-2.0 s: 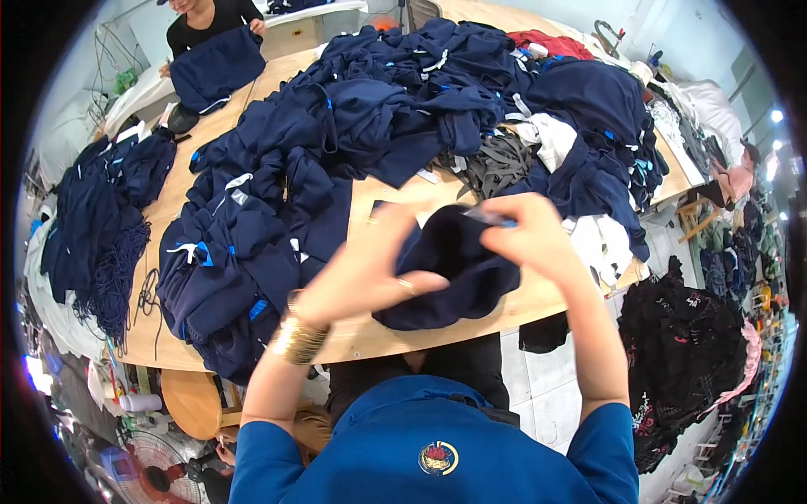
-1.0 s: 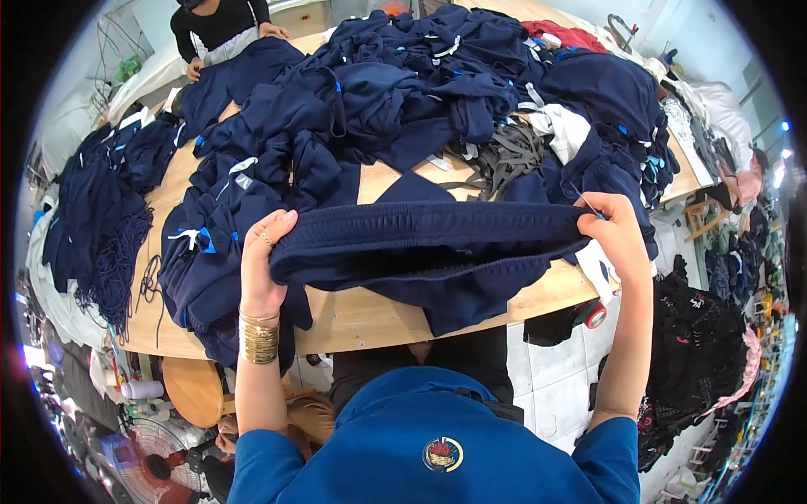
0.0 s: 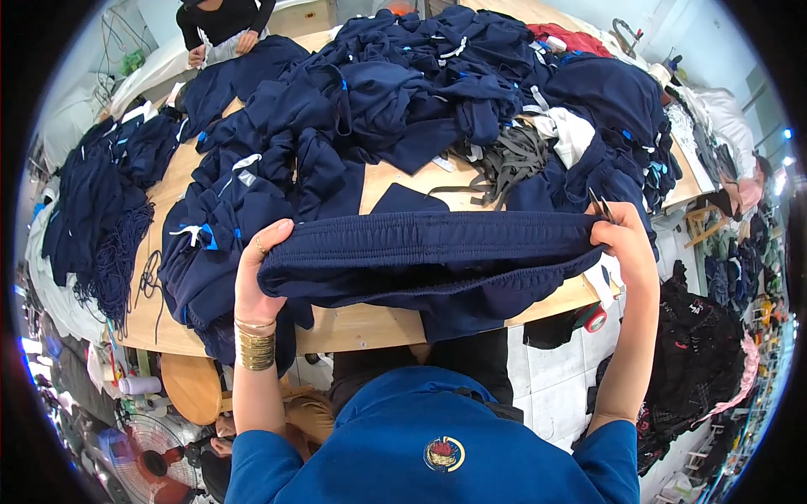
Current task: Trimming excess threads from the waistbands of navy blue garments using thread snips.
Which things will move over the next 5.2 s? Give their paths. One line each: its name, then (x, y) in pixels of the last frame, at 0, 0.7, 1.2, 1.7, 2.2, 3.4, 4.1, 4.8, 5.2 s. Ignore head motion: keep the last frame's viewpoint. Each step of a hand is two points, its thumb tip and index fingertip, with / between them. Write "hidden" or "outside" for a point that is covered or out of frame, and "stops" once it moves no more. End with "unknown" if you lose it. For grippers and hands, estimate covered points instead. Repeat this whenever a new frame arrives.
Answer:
thread snips with blue handle: (601, 208) (498, 308) (482, 292) (468, 232) (484, 267) (473, 282) (483, 298) (491, 311) (487, 315)
navy blue shorts: (434, 261) (403, 256) (422, 258) (423, 304) hidden (86, 192) stops
left hand: (272, 235)/(285, 222) (312, 269)/(308, 264) (409, 315)/(375, 274) (385, 284)/(410, 282) (77, 218)/(90, 195) (232, 267)/(228, 258) (230, 269)/(227, 261) (226, 274)/(225, 265) (246, 250)/(239, 236)
right hand: (593, 232)/(586, 230) (514, 308)/(506, 288) (462, 303)/(466, 283) (474, 225)/(464, 222) (468, 262)/(460, 256) (457, 284)/(450, 277) (485, 293)/(483, 287) (487, 318)/(481, 309) (485, 319)/(479, 309)

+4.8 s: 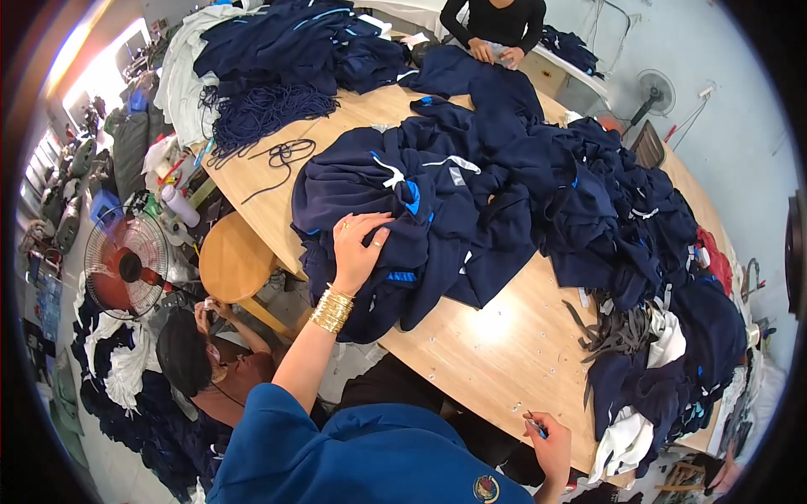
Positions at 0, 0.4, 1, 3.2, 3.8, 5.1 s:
thread snips with blue handle: (536, 425) (533, 426) (529, 459) hidden hidden (592, 422)
navy blue shorts with white piping: hidden hidden (503, 243) (577, 311) (563, 368) (580, 375)
left hand: (386, 229)/(390, 221) (438, 238)/(446, 224) (529, 252)/(535, 220) (567, 296)/(589, 280) (496, 366)/(497, 359) (541, 405)/(564, 383)
right hand: (529, 427)/(530, 419) (530, 427)/(531, 418) (522, 459)/(529, 450) (651, 416)/(657, 415) (561, 424)/(570, 415) (580, 414)/(572, 415)

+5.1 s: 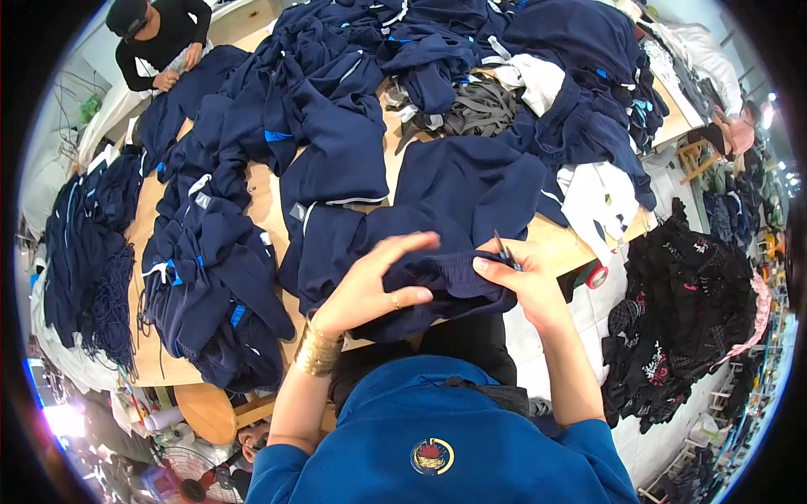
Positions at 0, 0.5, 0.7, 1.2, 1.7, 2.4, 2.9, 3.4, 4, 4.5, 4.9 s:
thread snips with blue handle: (506, 253) (540, 273) (532, 282) (519, 296) (522, 296) (482, 304) (469, 355) (514, 333) (473, 316) (465, 313) (466, 313)
navy blue shorts with white piping: (435, 227) (434, 244) (430, 249) stops
left hand: (427, 294)/(431, 248) (394, 304)/(404, 295) (399, 312)/(414, 299) (412, 312)/(422, 303) (399, 310)/(416, 306) (419, 308)/(431, 302) (427, 310)/(439, 307) (421, 309)/(438, 308) stops
right hand: (479, 262)/(475, 268) (506, 278)/(502, 271) (496, 288)/(492, 281) (477, 295)/(486, 291) (477, 295)/(485, 296) (458, 317)/(478, 276) (458, 320)/(453, 302) (479, 310)/(483, 299) (460, 328)/(477, 306) stops

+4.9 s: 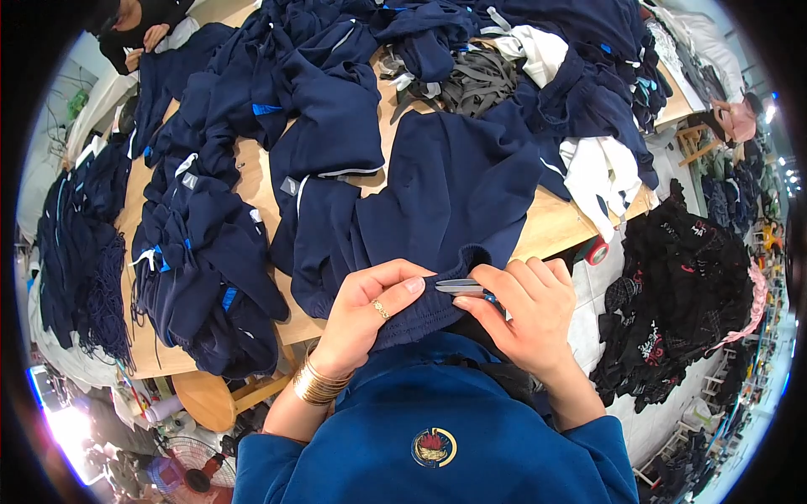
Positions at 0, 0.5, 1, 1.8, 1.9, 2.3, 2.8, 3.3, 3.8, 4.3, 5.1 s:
thread snips with blue handle: (469, 289) (484, 277) (474, 285) (480, 281) (482, 282) (484, 281) (472, 284) (469, 283) (465, 324) (507, 272) (494, 279)
left hand: (417, 281)/(434, 280) (412, 280)/(433, 277) (411, 280)/(429, 278) (423, 285)/(436, 274) (423, 285)/(436, 275) (418, 284)/(433, 275) (421, 286)/(433, 282) (421, 286)/(437, 281) (426, 283)/(443, 281) (422, 281)/(435, 282) (403, 295)/(413, 284)
right hand: (463, 301)/(481, 275) (473, 290)/(491, 268) (466, 295)/(485, 273) (461, 295)/(471, 274) (462, 298)/(470, 277) (469, 295)/(487, 269) (465, 300)/(479, 270) (467, 294)/(482, 271) (451, 306)/(452, 273) (460, 287)/(468, 279) (471, 279)/(479, 269)

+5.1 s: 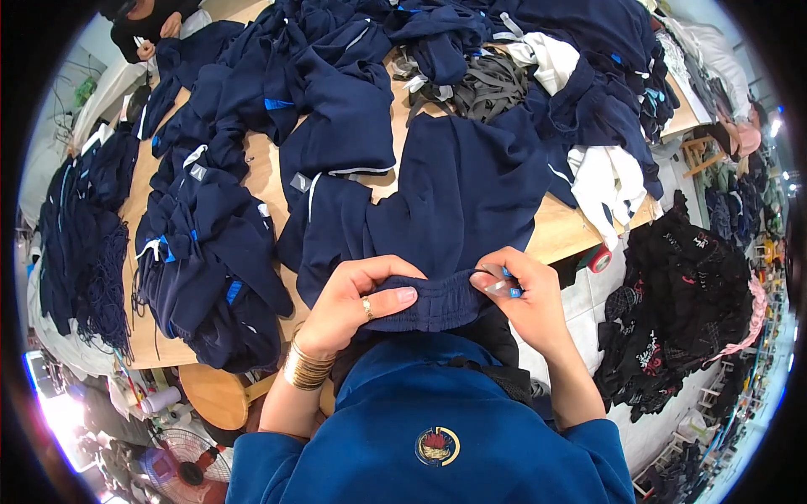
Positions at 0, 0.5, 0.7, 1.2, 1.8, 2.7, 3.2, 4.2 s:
thread snips with blue handle: (502, 282) (476, 295) (472, 293) (474, 293) (479, 287) (464, 296) (472, 309) (497, 258)
left hand: (414, 294)/(424, 284) (422, 297)/(430, 284) (425, 298)/(433, 285) (420, 286)/(431, 287) (420, 283)/(427, 289) (416, 284)/(429, 288) (424, 281)/(441, 286) (422, 331)/(426, 297)
right hand: (479, 281)/(488, 272) (467, 308)/(485, 281) (466, 305)/(483, 281) (468, 303)/(488, 278) (472, 298)/(491, 275) (462, 304)/(479, 283) (464, 282)/(462, 269) (458, 270)/(470, 270)

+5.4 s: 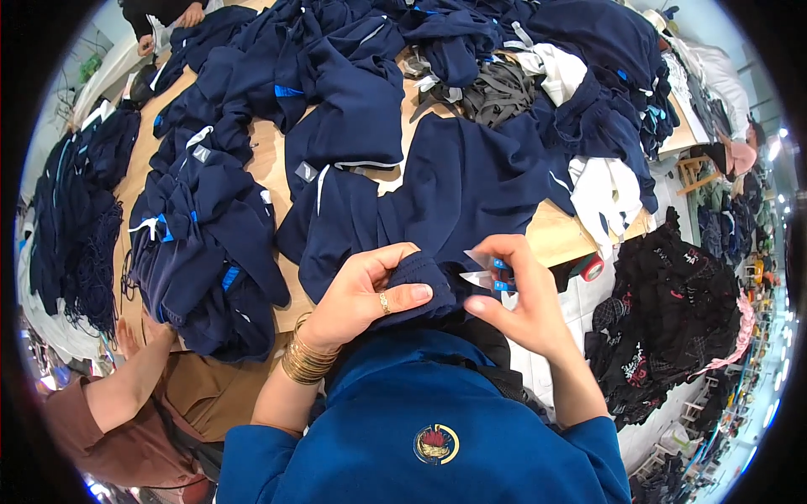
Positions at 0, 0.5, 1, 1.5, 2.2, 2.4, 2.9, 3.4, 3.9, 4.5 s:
thread snips with blue handle: (492, 273) (479, 297) (474, 302) (482, 297) (472, 300) (476, 296) (468, 306) (502, 268) (590, 213) (558, 256)
left hand: (431, 289)/(431, 279) (430, 297)/(431, 286) (431, 301)/(434, 289) (429, 303)/(432, 290) (431, 308)/(437, 290) (429, 308)/(434, 294) (428, 307)/(435, 292) (420, 306)/(427, 289) (400, 300)/(393, 283) (365, 262)/(368, 251)
right hand: (466, 298)/(482, 257) (467, 312)/(483, 289) (465, 317)/(482, 292) (469, 310)/(485, 290) (463, 311)/(475, 291) (467, 306)/(481, 288) (465, 317)/(481, 295) (480, 290)/(492, 259) (552, 233)/(553, 226) (523, 259)/(524, 243)

